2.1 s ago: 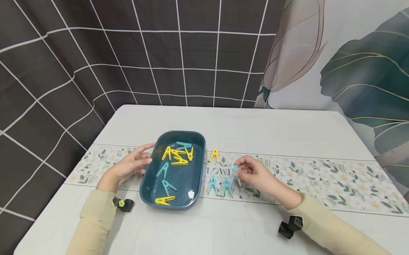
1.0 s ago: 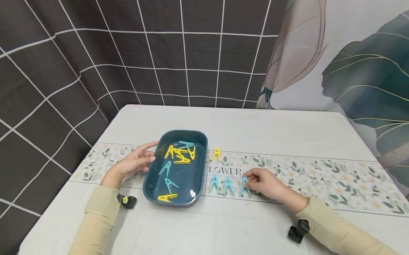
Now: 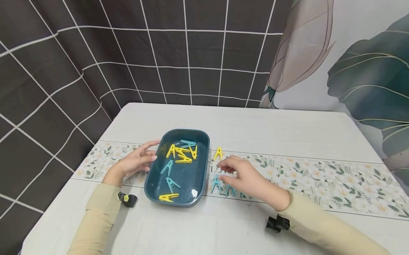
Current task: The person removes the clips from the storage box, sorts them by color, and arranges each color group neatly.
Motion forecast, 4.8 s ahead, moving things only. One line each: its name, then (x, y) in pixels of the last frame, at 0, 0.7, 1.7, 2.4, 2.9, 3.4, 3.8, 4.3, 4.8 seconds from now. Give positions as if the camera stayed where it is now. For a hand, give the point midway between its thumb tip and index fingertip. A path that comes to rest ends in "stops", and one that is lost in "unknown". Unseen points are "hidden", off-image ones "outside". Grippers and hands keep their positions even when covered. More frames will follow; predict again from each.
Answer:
yellow clip: (169, 198) (169, 198) (164, 197) (165, 194) (164, 192) (164, 192) (167, 183) (181, 168) (210, 150)
right hand: (221, 173) (176, 185) (164, 197) (171, 197) (168, 195) (165, 193) (168, 184) (183, 168) (212, 149)

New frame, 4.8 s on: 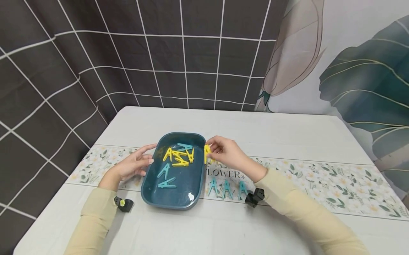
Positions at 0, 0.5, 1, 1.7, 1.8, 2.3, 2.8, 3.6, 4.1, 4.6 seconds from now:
yellow clip: (207, 152) (225, 152) (228, 157) (227, 158) stops
right hand: (209, 151) (227, 149) (231, 154) (230, 154) (231, 154) (230, 148) (213, 142) (189, 152) stops

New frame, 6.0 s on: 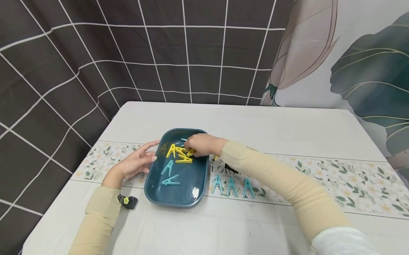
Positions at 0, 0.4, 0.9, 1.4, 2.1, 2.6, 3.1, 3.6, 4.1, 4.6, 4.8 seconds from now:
yellow clip: (191, 152) (192, 150) (194, 149) (196, 145) (206, 138) (218, 141) (231, 147) (242, 153) (245, 156) stops
right hand: (193, 154) (192, 152) (194, 151) (196, 147) (207, 136) (221, 139) (234, 143) (245, 147) (248, 151) stops

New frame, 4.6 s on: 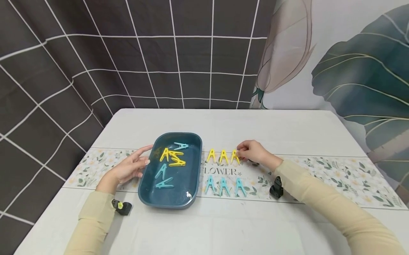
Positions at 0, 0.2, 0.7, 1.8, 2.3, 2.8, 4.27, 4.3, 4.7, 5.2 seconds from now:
right hand: (240, 151) (240, 149) (229, 145) (190, 149) (182, 157) (184, 163) (181, 161) (181, 161) (179, 159) (184, 155)

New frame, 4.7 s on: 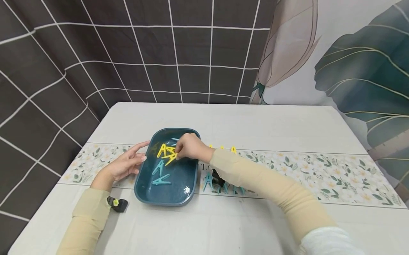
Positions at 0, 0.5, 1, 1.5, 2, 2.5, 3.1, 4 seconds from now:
yellow clip: (170, 159) (173, 152) (180, 147) (189, 145) (206, 139) (225, 139) (243, 147) (248, 154)
right hand: (177, 156) (182, 152) (187, 146) (198, 139) (215, 135) (231, 134) (246, 140) (250, 147)

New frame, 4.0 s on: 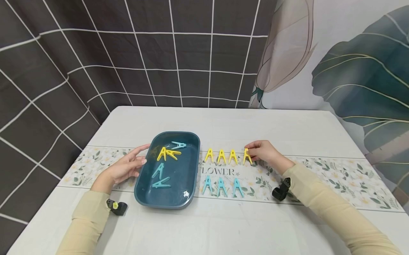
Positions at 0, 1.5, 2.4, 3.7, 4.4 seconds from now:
right hand: (249, 150) (237, 146) (191, 161) (157, 184) (158, 186)

